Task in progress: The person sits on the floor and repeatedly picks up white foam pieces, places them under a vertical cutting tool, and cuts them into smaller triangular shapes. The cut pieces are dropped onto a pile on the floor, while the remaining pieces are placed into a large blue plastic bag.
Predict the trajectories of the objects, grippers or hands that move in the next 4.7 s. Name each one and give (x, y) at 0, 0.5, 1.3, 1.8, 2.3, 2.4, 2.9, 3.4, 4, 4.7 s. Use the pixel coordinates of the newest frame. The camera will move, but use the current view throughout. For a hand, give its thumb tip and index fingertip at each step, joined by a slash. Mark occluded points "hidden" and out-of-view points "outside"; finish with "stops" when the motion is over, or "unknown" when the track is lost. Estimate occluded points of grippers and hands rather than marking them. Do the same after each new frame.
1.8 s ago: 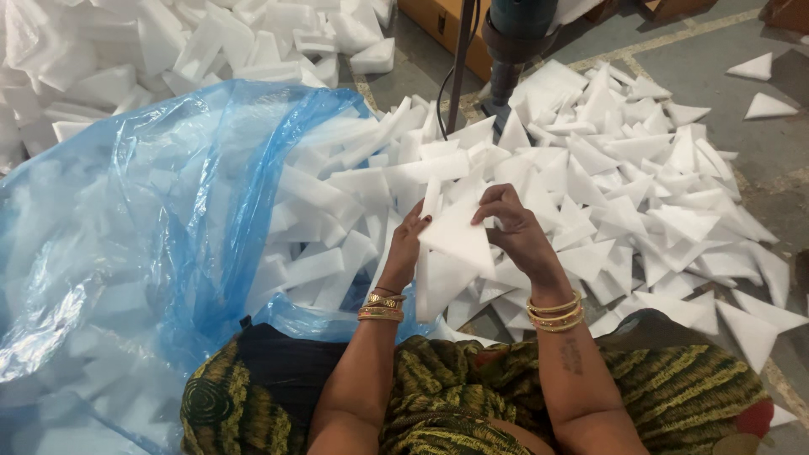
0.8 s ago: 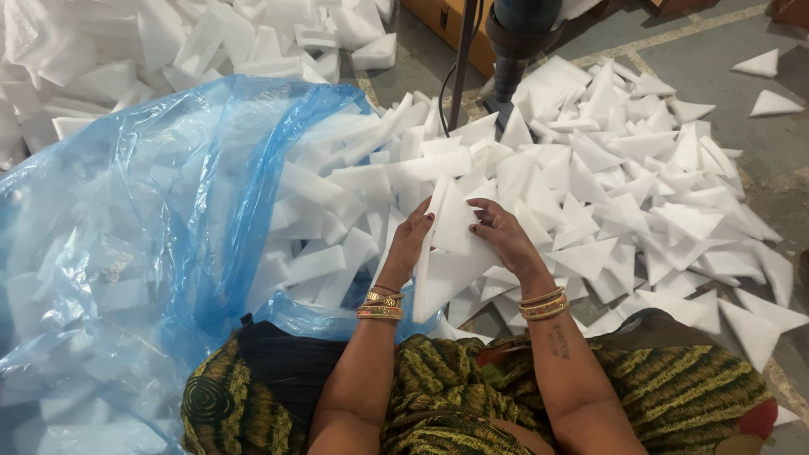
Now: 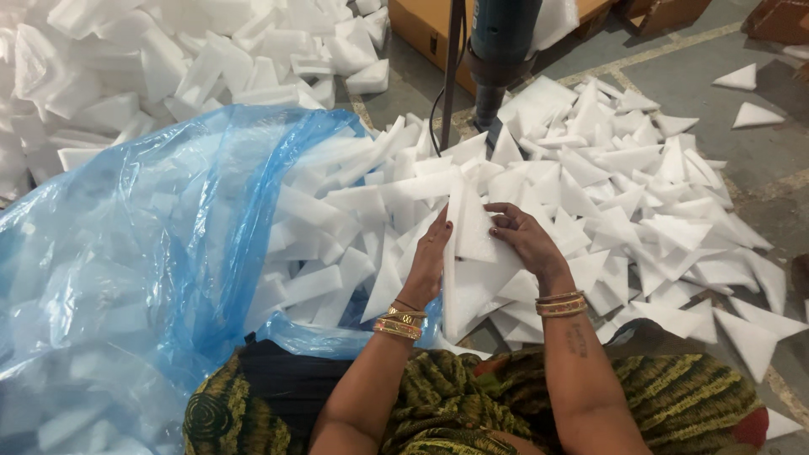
white foam strip with triangular side: (455, 270) (471, 201) (457, 268) (451, 286) (450, 291) (453, 295) (458, 285) (482, 228) (483, 250) (477, 258)
white foam triangle: (477, 233) (493, 165) (480, 232) (474, 251) (481, 261) (481, 262) hidden hidden hidden hidden
left hand: (451, 223)/(454, 204) (459, 147)/(467, 134) (447, 228)/(450, 204) (447, 248)/(448, 223) (467, 261)/(457, 226) (462, 257)/(456, 225) (447, 256)/(484, 250) (425, 234)/(434, 222) (470, 268)/(458, 220) (469, 269)/(461, 222)
right hand: (491, 232)/(483, 209) (506, 159)/(498, 139) (493, 230)/(482, 202) (482, 246)/(474, 214) (479, 246)/(473, 213) (485, 237)/(476, 212) (510, 235)/(480, 211) (548, 199)/(539, 184) (513, 209)/(506, 194) (495, 216)/(478, 209)

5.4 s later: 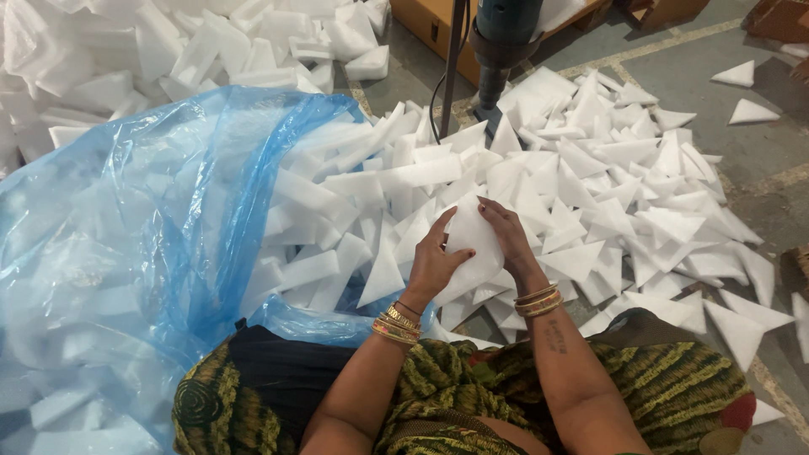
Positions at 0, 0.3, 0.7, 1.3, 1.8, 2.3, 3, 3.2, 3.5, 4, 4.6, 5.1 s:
white foam strip with triangular side: (471, 248) (472, 249) (472, 250) (474, 208) (465, 139) (471, 211) (487, 260) (502, 257) (511, 258) (512, 264) (478, 224) (472, 216)
left hand: (473, 254)/(456, 207) (470, 254)/(457, 208) (467, 252)/(458, 208) (470, 210)/(465, 168) (465, 134)/(459, 92) (468, 206)/(470, 161) (490, 259)/(506, 201) (502, 261)/(521, 202) (511, 259)/(538, 203) (511, 260)/(550, 213) (483, 199)/(491, 164) (466, 206)/(464, 159)
right hand: (484, 209)/(473, 200) (485, 209)/(473, 202) (487, 209)/(474, 202) (497, 169)/(481, 162) (496, 97)/(477, 94) (496, 168)/(478, 151) (520, 217)/(510, 186) (556, 209)/(532, 179) (584, 204)/(555, 171) (630, 202)/(595, 169) (488, 230)/(497, 202) (517, 227)/(522, 191)

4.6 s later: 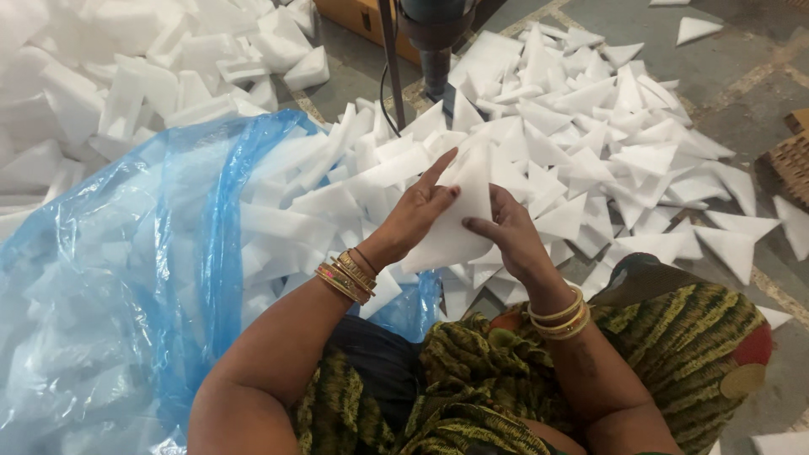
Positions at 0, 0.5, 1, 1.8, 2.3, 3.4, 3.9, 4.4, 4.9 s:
white foam strip with triangular side: (455, 217) (446, 211) (459, 222) (451, 224) (437, 186) (437, 236) (439, 252) (451, 262) (445, 239)
left hand: (454, 192)/(453, 152) (437, 203)/(425, 153) (454, 228)/(452, 172) (446, 235)/(447, 176) (428, 188)/(427, 139) (437, 244)/(434, 181) (449, 260)/(442, 198) (458, 264)/(459, 203) (413, 238)/(418, 198)
right hand: (466, 222)/(469, 189) (494, 213)/(491, 173) (496, 203)/(485, 170) (487, 195)/(470, 173) (494, 140)/(448, 133) (460, 201)/(448, 169) (479, 202)/(450, 169) (491, 188)/(455, 184) (516, 177)/(475, 192)

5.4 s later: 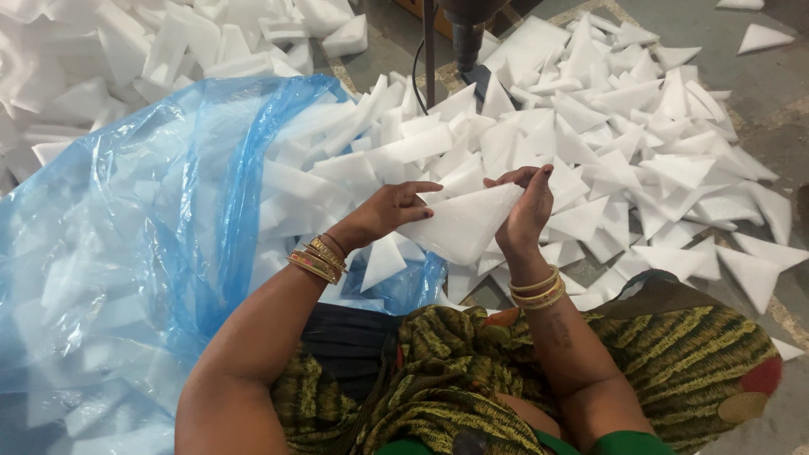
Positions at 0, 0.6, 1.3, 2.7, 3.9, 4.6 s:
white foam strip with triangular side: (465, 221) (473, 208) (389, 253) (44, 79) stops
left hand: (429, 213)/(441, 189) (416, 198)/(416, 170) (351, 213)/(350, 191) (398, 236)/(373, 211) (391, 203)/(384, 192) (349, 272)/(322, 244)
right hand: (553, 171)/(513, 183) (551, 165)/(549, 164) (497, 191)/(491, 185) (493, 270)/(483, 241) (500, 267)/(517, 251) (485, 252)/(518, 239)

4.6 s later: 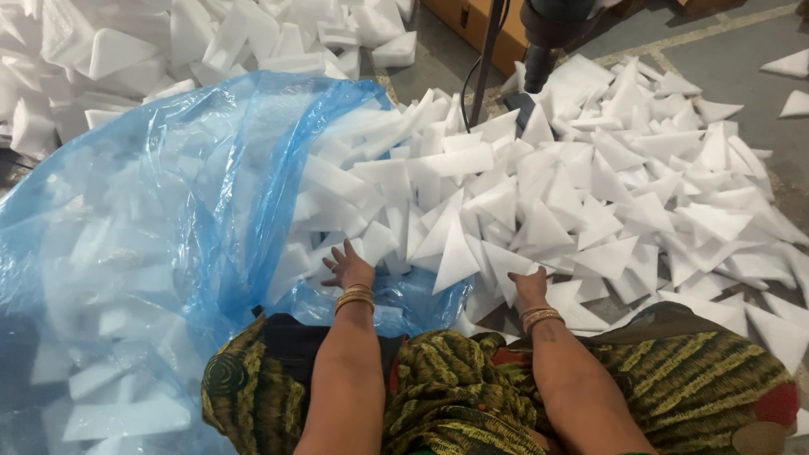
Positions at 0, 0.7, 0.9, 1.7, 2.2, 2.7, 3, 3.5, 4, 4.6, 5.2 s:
white foam strip: (372, 245) (379, 248) (397, 221) (460, 242) (458, 256) (447, 253) (448, 254) (453, 253) (459, 248) (460, 256) (466, 252)
white foam triangle: (507, 267) (496, 252) (489, 238) (464, 204) (470, 213) (473, 222) (471, 222) (474, 223) (479, 223) (481, 230) (487, 226)
left hand: (369, 270)/(346, 240) (371, 270)/(357, 248) (410, 235)/(385, 215) (429, 190)/(428, 176) (452, 199)/(459, 184) (441, 191)/(451, 181) (440, 191)/(452, 187) (444, 191)/(457, 180) (451, 188)/(463, 168) (447, 190)/(464, 183) (452, 183)/(471, 181)
right hand: (505, 268)/(539, 259) (500, 246)/(501, 242) (502, 230)/(499, 226) (476, 221)/(471, 190) (479, 211)/(481, 184) (476, 220)/(478, 188) (473, 220)/(475, 189) (478, 223)/(479, 188) stops

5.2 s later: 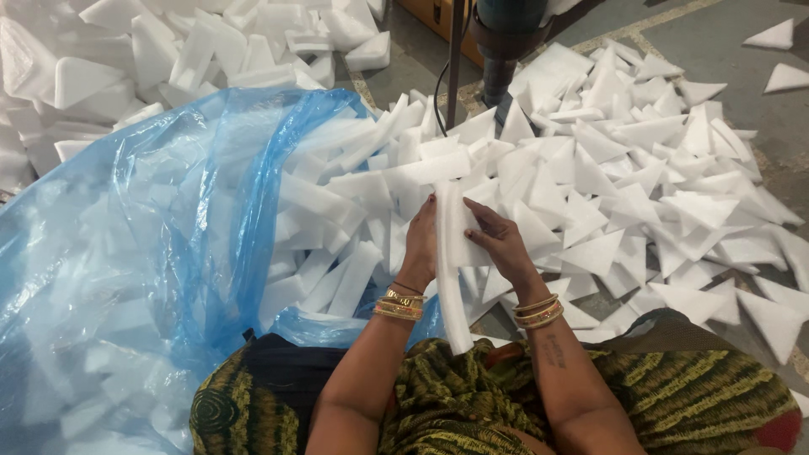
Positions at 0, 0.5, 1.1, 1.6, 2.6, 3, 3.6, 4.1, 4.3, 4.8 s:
white foam strip: (449, 268) (476, 188) (464, 231) (438, 261) (434, 273) (410, 245) (373, 229) (381, 229) stops
white foam triangle: (470, 238) (494, 162) (490, 202) (463, 234) (460, 246) (431, 248) (411, 242) (415, 244) stops
left hand: (431, 197)/(450, 193) (461, 121)/(478, 118) (460, 172)/(463, 153) (427, 200)/(423, 177) (434, 217)/(419, 183) (392, 207)/(410, 200) (351, 199)/(354, 179) (367, 200)/(363, 181) (367, 201)/(363, 182) (373, 203)/(368, 184)
right hand: (466, 234)/(465, 201) (495, 155)/(493, 127) (489, 197)/(491, 166) (457, 230)/(452, 192) (458, 246)/(456, 197) (430, 267)/(426, 257) (446, 255)/(453, 231) (428, 292)/(431, 265) (425, 312)/(425, 289) (435, 276)/(436, 274)

